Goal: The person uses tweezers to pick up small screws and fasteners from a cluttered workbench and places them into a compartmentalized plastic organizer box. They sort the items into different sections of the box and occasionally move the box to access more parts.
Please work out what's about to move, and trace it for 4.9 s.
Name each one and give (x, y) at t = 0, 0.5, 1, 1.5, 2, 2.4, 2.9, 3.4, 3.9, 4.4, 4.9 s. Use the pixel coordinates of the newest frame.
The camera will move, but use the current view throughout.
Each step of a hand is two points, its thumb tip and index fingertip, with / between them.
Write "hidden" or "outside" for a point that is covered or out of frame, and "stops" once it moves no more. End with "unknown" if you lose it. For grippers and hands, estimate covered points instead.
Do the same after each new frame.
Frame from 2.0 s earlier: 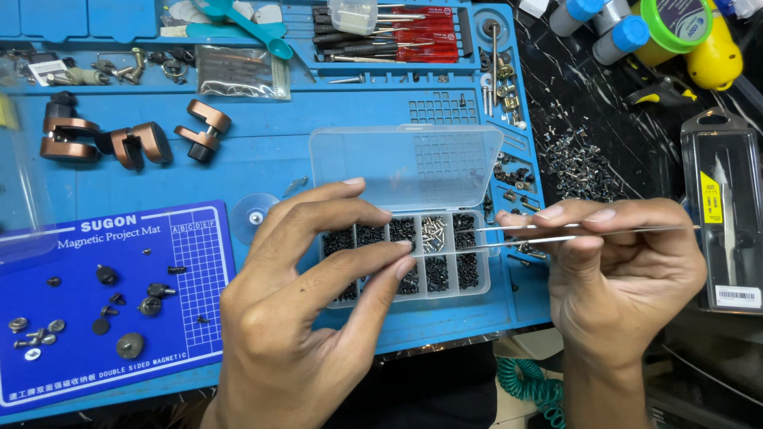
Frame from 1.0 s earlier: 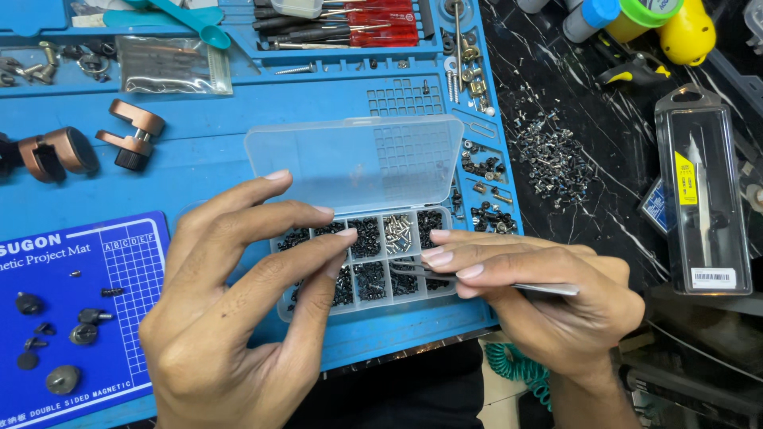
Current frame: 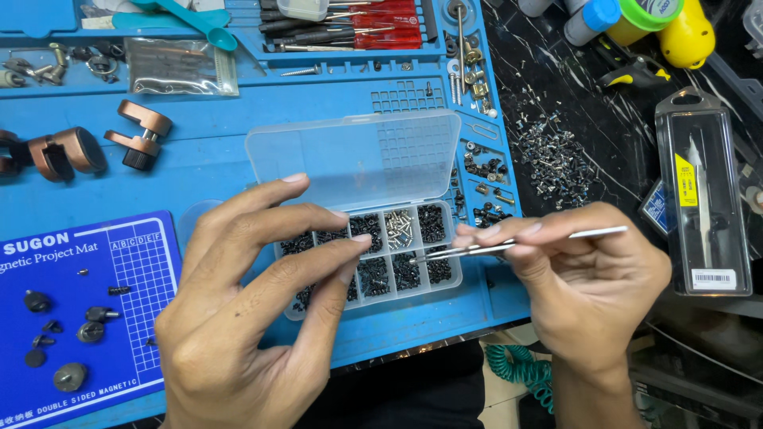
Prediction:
metal tweezers: (519, 243) (522, 219) (525, 210) (530, 208) (513, 217) (492, 220) (484, 218) (487, 217) (496, 214) (508, 214) (512, 214)
clear plastic organizer box: (365, 232) (362, 233) (358, 234) (359, 234) (359, 245) (351, 249) (350, 249) (354, 248) (356, 251) (359, 248) (362, 245)
left hand: (351, 244)/(362, 244) (339, 244)/(354, 242) (231, 199)/(264, 172) (367, 324)/(307, 179) (349, 334)/(303, 193) (356, 342)/(299, 181) (355, 339)/(300, 180) (351, 333)/(301, 185) stops
right hand: (512, 244)/(526, 237) (535, 213)/(537, 202) (535, 202)/(535, 197) (536, 201)/(541, 198) (521, 211)/(522, 208) (499, 209)/(503, 206) (490, 211)/(496, 202) (495, 210)/(497, 202) (501, 205)/(510, 202) (516, 208)/(516, 200) (520, 207)/(520, 199)

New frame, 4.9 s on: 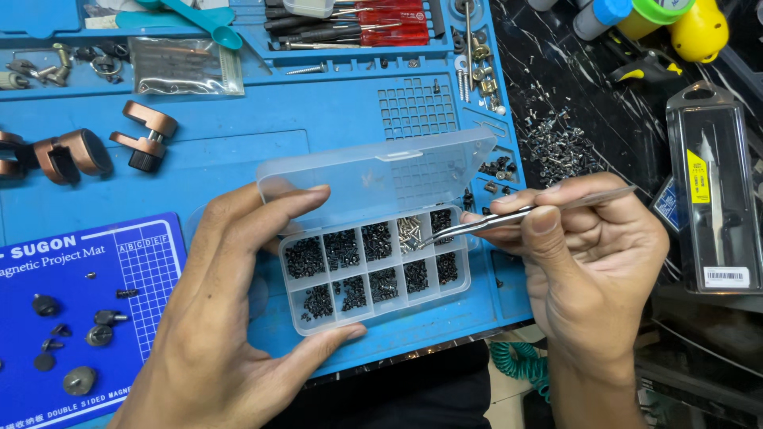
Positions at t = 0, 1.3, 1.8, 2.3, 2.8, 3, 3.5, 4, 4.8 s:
metal tweezers: (527, 213) (511, 233) (495, 298) (488, 299) (491, 278) (493, 274) (489, 244) (488, 244) (555, 211)
left hand: (361, 330)/(312, 191) (365, 336)/(321, 207) (364, 333)/(322, 214) (364, 332)/(325, 209) (365, 332)/(326, 205) (365, 332)/(326, 205) (365, 333)/(323, 204) (364, 333)/(324, 202) (357, 330)/(311, 213)
right hand: (536, 206)/(534, 197) (486, 228)/(498, 221) (455, 304)/(466, 290) (450, 296)/(462, 290) (461, 281)/(475, 266) (464, 276)/(479, 264) (479, 246)/(490, 235) (477, 242)/(491, 233) (556, 207)/(565, 200)

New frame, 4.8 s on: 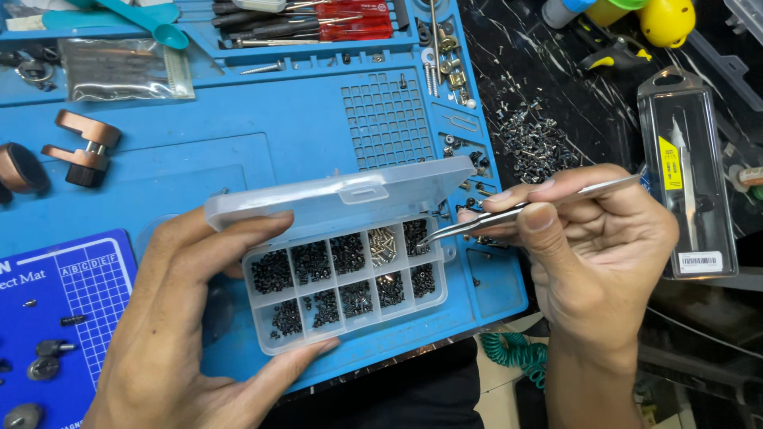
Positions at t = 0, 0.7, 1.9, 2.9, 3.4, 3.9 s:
metal tweezers: (529, 209) (675, 186) (664, 208) (597, 202) (579, 180) (738, 198)
clear plastic organizer box: (345, 262) (357, 268) (372, 275) (341, 208) (316, 116) (287, 135)
left hand: (331, 344)/(273, 225) (394, 380)/(341, 263) (376, 316)/(372, 213) (353, 258)/(331, 163) (351, 165)/(311, 74) (506, 265)/(518, 181)
right hand: (529, 205)/(539, 197) (675, 171)/(673, 174) (649, 202)/(664, 194) (572, 198)/(594, 188) (563, 177)/(579, 165) (731, 185)/(734, 178)

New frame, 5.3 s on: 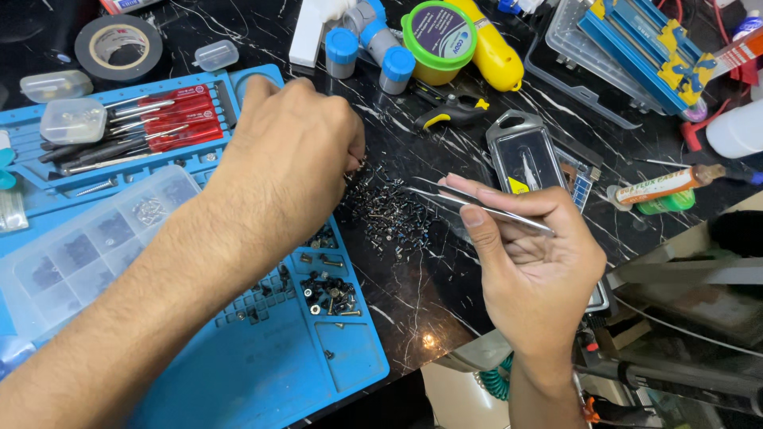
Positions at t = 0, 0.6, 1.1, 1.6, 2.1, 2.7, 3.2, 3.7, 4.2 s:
metal tweezers: (483, 207) (502, 205) (525, 216) (527, 223) (485, 230) (539, 292) (463, 245) (424, 235) (292, 239)
clear plastic organizer box: (95, 254) (95, 254) (95, 254) (95, 254) (95, 254) (95, 254) (95, 254) (116, 234) (74, 232)
pile of small loose screws: (386, 210) (391, 213) (395, 216) (399, 216) (396, 223) (392, 211) stops
left hand: (328, 160)/(352, 171) (305, 214)/(323, 210) (355, 196)/(354, 185) (372, 177)/(387, 148) (354, 205)/(411, 176) (286, 193)/(324, 167) (150, 141)/(206, 116) (127, 282)/(109, 167) (1, 187)/(38, 161)
right hand: (467, 208)/(487, 213) (487, 200)/(508, 203) (508, 206)/(522, 207) (508, 217)/(520, 213) (475, 232)/(486, 226) (524, 287)/(542, 283) (451, 242)/(468, 239) (406, 229)/(435, 223) (280, 242)/(299, 208)

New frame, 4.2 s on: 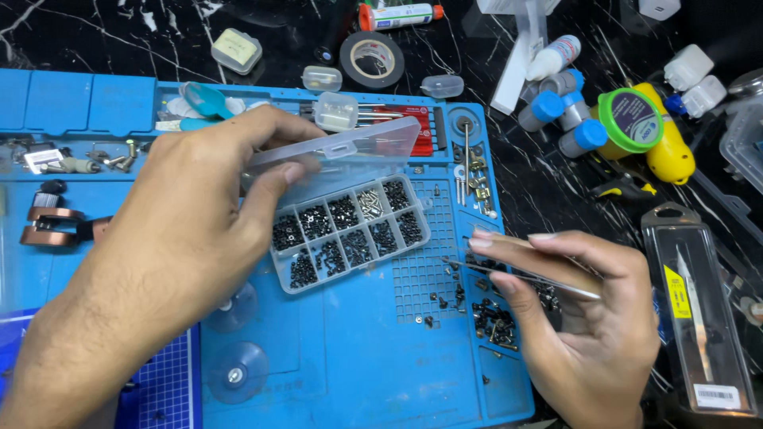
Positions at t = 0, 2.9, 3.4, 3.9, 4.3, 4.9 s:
metal tweezers: (525, 275) (615, 299) (603, 284) (601, 282) (619, 280) (534, 259)
clear plastic organizer box: (343, 214) hidden (309, 200) (340, 208) (336, 212) (343, 224)
right hand: (503, 273)/(546, 252) (595, 293)/(618, 287) (590, 279)/(626, 269) (591, 272)/(624, 267) (611, 268)/(652, 270) (518, 253)/(555, 241)

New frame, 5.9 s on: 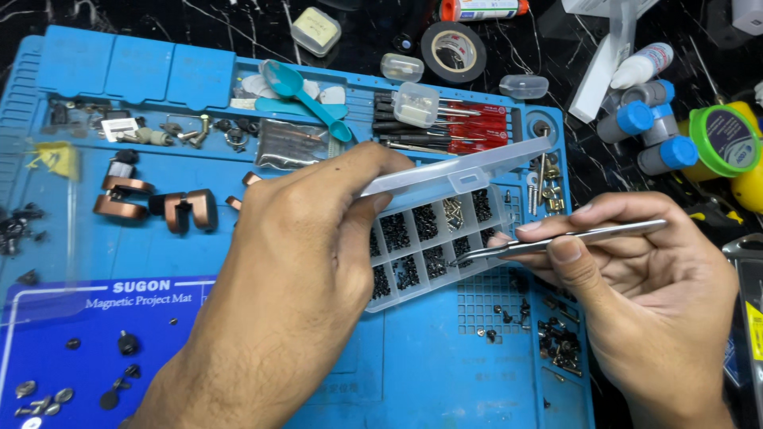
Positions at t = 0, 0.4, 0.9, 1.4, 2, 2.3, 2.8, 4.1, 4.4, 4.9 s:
metal tweezers: (557, 241) (562, 238) (563, 237) (592, 237) (595, 241) (596, 240) (610, 235) (602, 280) (634, 269) (614, 296)
clear plastic organizer box: (429, 226) (433, 228) (434, 228) (434, 230) (433, 230) (432, 230) (433, 231) (432, 234) (435, 235) (443, 238)
left hand: (377, 193)/(422, 183) (375, 192)/(418, 180) (376, 192)/(417, 184) (377, 192)/(399, 176) (375, 194)/(397, 182) (372, 193)/(397, 185) (374, 192)/(398, 175) (364, 199)/(406, 174) (355, 203)/(403, 178) (351, 208)/(410, 183)
right hand: (556, 232)/(576, 219) (569, 233)/(583, 216) (573, 230)/(590, 213) (592, 227)/(620, 220) (596, 230)/(627, 226) (598, 232)/(632, 226) (615, 229)/(650, 222) (579, 265)/(589, 285) (620, 245)/(637, 277) (591, 291)/(588, 290)

